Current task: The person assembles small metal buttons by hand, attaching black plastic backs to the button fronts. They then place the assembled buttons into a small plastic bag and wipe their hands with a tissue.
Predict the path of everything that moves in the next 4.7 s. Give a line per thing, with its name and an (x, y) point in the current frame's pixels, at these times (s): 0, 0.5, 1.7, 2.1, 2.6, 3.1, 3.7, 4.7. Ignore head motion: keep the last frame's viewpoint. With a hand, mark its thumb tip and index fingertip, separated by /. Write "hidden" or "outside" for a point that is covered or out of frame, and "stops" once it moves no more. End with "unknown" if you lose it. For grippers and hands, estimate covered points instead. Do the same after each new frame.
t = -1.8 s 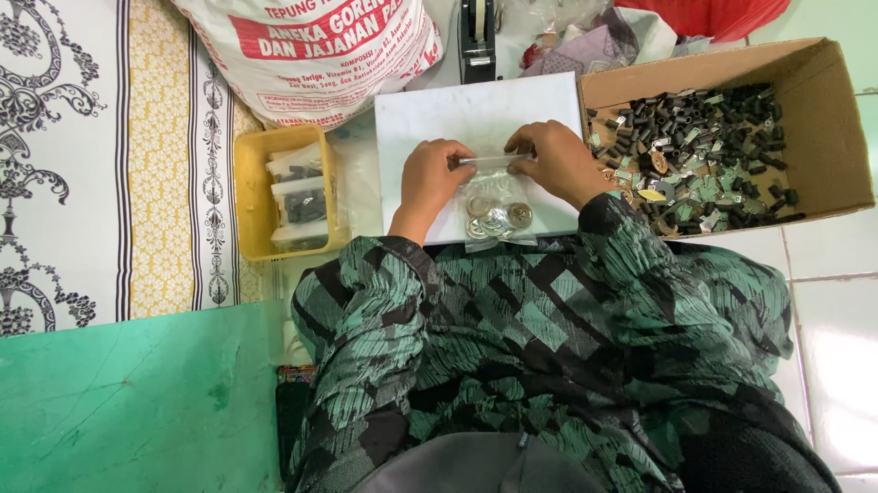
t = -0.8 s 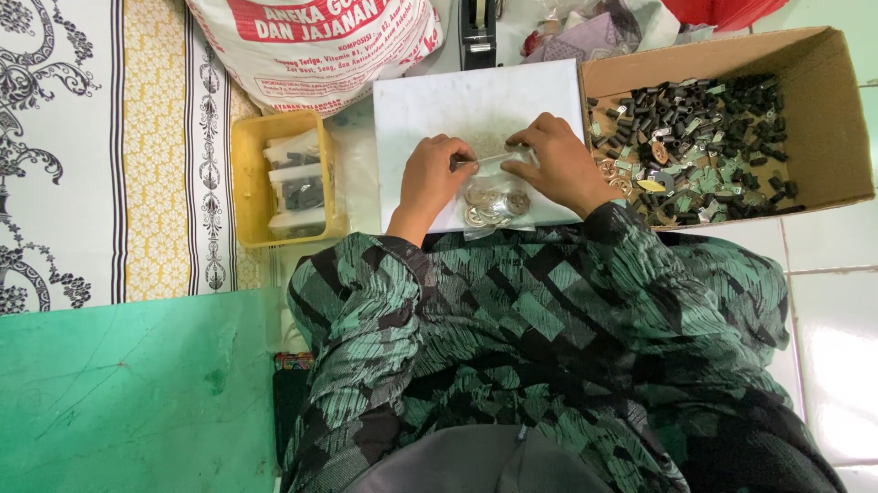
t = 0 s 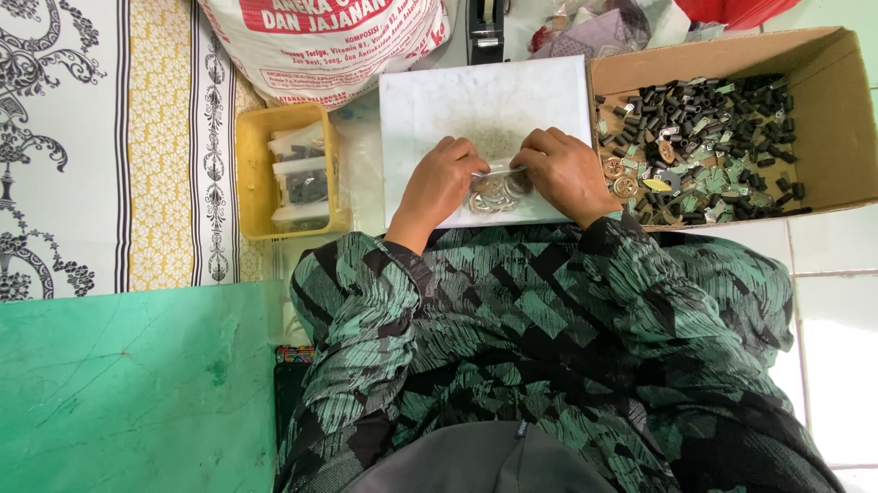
piece of clear adhesive tape: hidden hidden (481, 41) (485, 50) (490, 51) (554, 105) (506, 183) hidden
left hand: (468, 169)/(481, 171) (484, 177)/(489, 176) (500, 215)/(498, 188) (501, 215)/(500, 185) (499, 218)/(500, 188) (497, 210)/(501, 181) (494, 204)/(494, 183) (496, 205)/(496, 188)
right hand: (526, 157)/(524, 163) (523, 165)/(521, 171) (489, 37)/(499, 41) (493, 43)/(508, 51) (508, 58)/(512, 72) (534, 103)/(534, 102) (512, 183)/(513, 185) (503, 185)/(510, 181)

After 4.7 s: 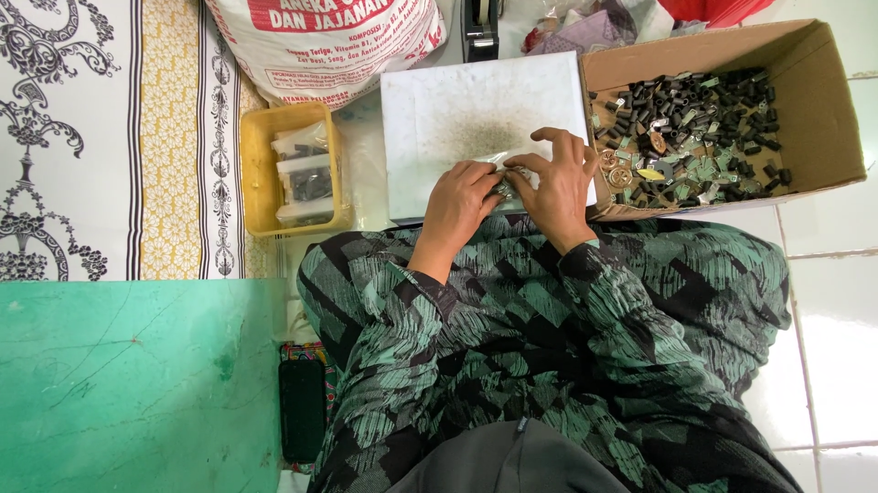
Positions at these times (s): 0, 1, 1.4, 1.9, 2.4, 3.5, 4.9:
small clear plastic bag of metal buttons: (502, 181) (500, 179) (503, 184) (499, 181) (505, 173) (512, 181) (419, 175)
left hand: (501, 196)/(500, 179) (514, 219)/(531, 161) (500, 189)/(507, 175) (511, 203)/(513, 193) (477, 183)/(480, 175) (497, 173)/(486, 167) (403, 180)/(377, 158)
right hand: (508, 174)/(515, 169) (519, 194)/(517, 159) (565, 189)/(563, 161) (566, 196)/(562, 168) (532, 196)/(541, 166) (525, 201)/(544, 168) (424, 193)/(426, 156)

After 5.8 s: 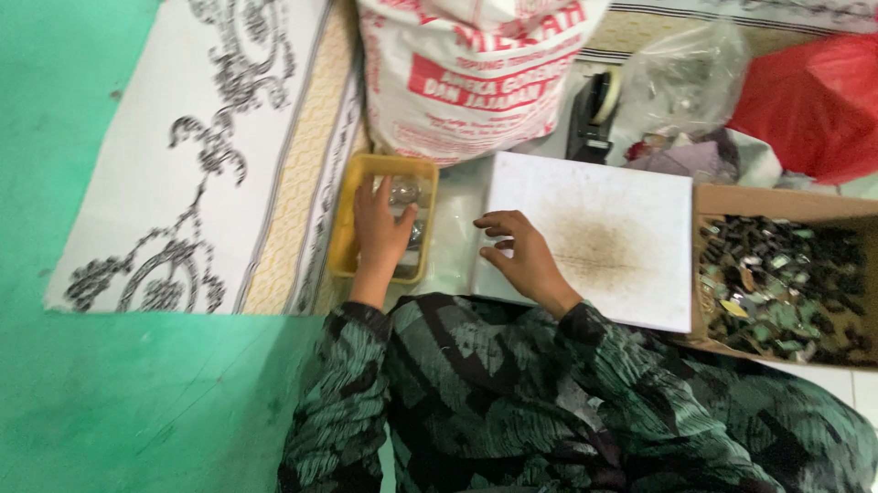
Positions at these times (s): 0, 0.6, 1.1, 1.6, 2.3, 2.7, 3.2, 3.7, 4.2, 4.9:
white tissue: (756, 159) (756, 159) (756, 159) (766, 130) (638, 411) (625, 455) (667, 418) (655, 429) (627, 430) (651, 470)
left hand: (416, 203)/(389, 173) (635, 242)/(622, 194) (656, 253)/(648, 199) (661, 236)/(638, 187) (646, 390)/(648, 345) (621, 418)/(610, 337) (676, 464)/(655, 411) (653, 459)/(627, 389) (618, 422)/(607, 374) (667, 452)/(713, 436)
right hand: (482, 252)/(477, 224) (729, 210)/(662, 201) (761, 162)/(777, 156) (779, 136)/(786, 123) (647, 447)/(640, 421) outside/(672, 448) (707, 480)/(718, 403) (681, 457)/(674, 417) (679, 485)/(705, 426) outside/(676, 487)

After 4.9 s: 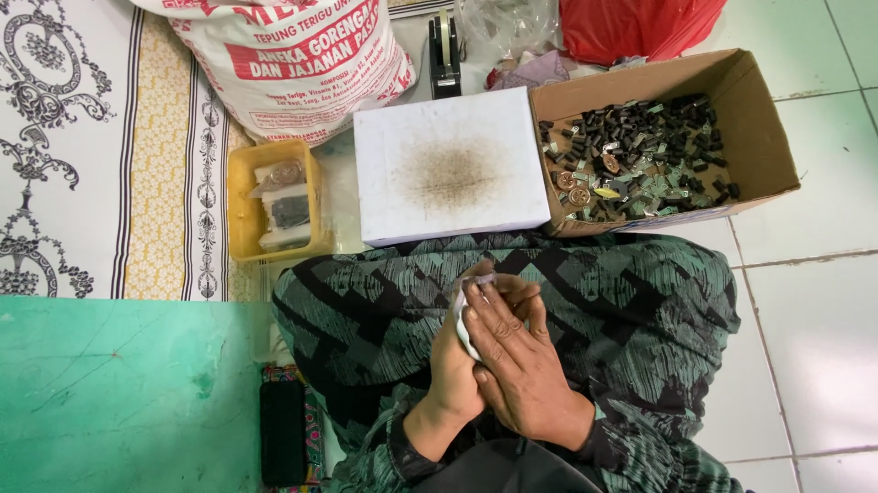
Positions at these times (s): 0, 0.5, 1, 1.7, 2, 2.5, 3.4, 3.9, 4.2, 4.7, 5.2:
white tissue: (468, 315) (465, 305) (519, 285) (551, 285) (541, 314) (528, 335) (539, 296) (558, 272) (532, 280) (550, 267) (470, 276)
left hand: (462, 293)/(499, 270) (449, 274)/(477, 251) (450, 317)/(545, 282) (557, 399)/(562, 298) (532, 330)/(444, 264) (545, 322)/(518, 282) (503, 324)/(543, 281) (503, 328)/(564, 293) (526, 341)/(542, 318) (578, 397)/(572, 307) (463, 296)/(464, 258)
right hand: (476, 369)/(465, 313) (468, 388)/(449, 372) (529, 275)/(518, 270) (564, 265)/(542, 281) (589, 305)/(538, 291) (546, 294)/(514, 334) (546, 277)/(521, 273) (585, 250)/(555, 266) (531, 272)/(521, 280) (584, 243)/(552, 253) (469, 328)/(451, 290)

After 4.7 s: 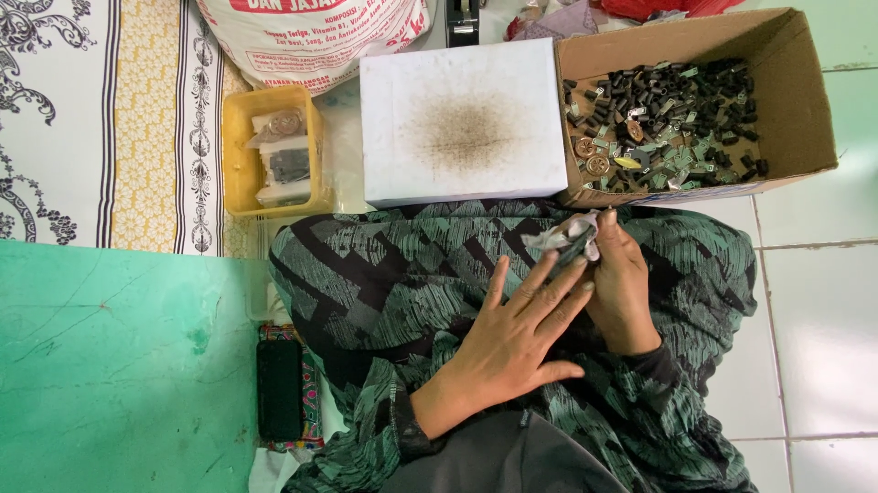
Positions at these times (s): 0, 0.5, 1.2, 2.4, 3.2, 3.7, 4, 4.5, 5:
white tissue: (569, 240) (485, 245) (502, 252) (477, 297) (498, 258) (570, 220) (527, 245) (532, 257) (531, 261)
left hand: (588, 375)/(591, 284) (476, 266)/(479, 226) (483, 261)/(503, 236) (461, 250)/(487, 260) (478, 254)/(530, 255) (445, 258)/(532, 233) (445, 256)/(524, 226) (480, 282)/(508, 235) (513, 301)/(510, 267)
right hand: (609, 216)/(573, 225) (480, 300)/(464, 259) (500, 370)/(519, 262) (573, 325)/(506, 256) (507, 296)/(497, 245) (599, 222)/(578, 192) (572, 253)/(535, 233) (568, 257)/(535, 247) (568, 260)/(536, 257)

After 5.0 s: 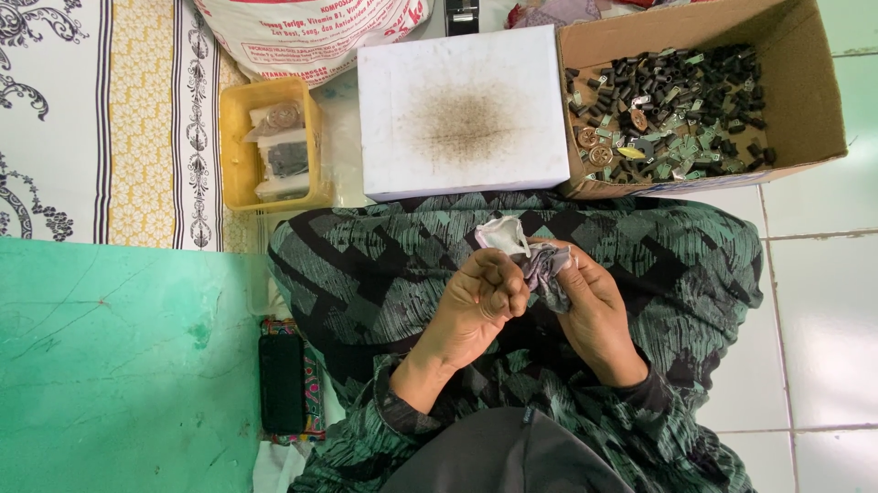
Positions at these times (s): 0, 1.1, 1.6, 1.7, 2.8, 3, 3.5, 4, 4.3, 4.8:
white tissue: (528, 256) (540, 265) (576, 216) (580, 216) (623, 8) outside outside stops
left hand: (510, 295)/(508, 262) (514, 274)/(514, 251) (585, 341)/(608, 282) (584, 344)/(609, 286) (459, 88)/(465, 46) (462, 78)/(461, 52) (480, 81)/(492, 80) (630, 127)/(645, 113) (649, 165)/(667, 162) (618, 152)/(624, 147)
right hand: (566, 254)/(534, 251) (570, 261)/(543, 250) (637, 237)/(589, 187) (643, 234)/(594, 184) outside outside (600, 149)/(608, 131) (710, 97)/(715, 75) (737, 104)/(745, 99) (689, 157)/(688, 155)

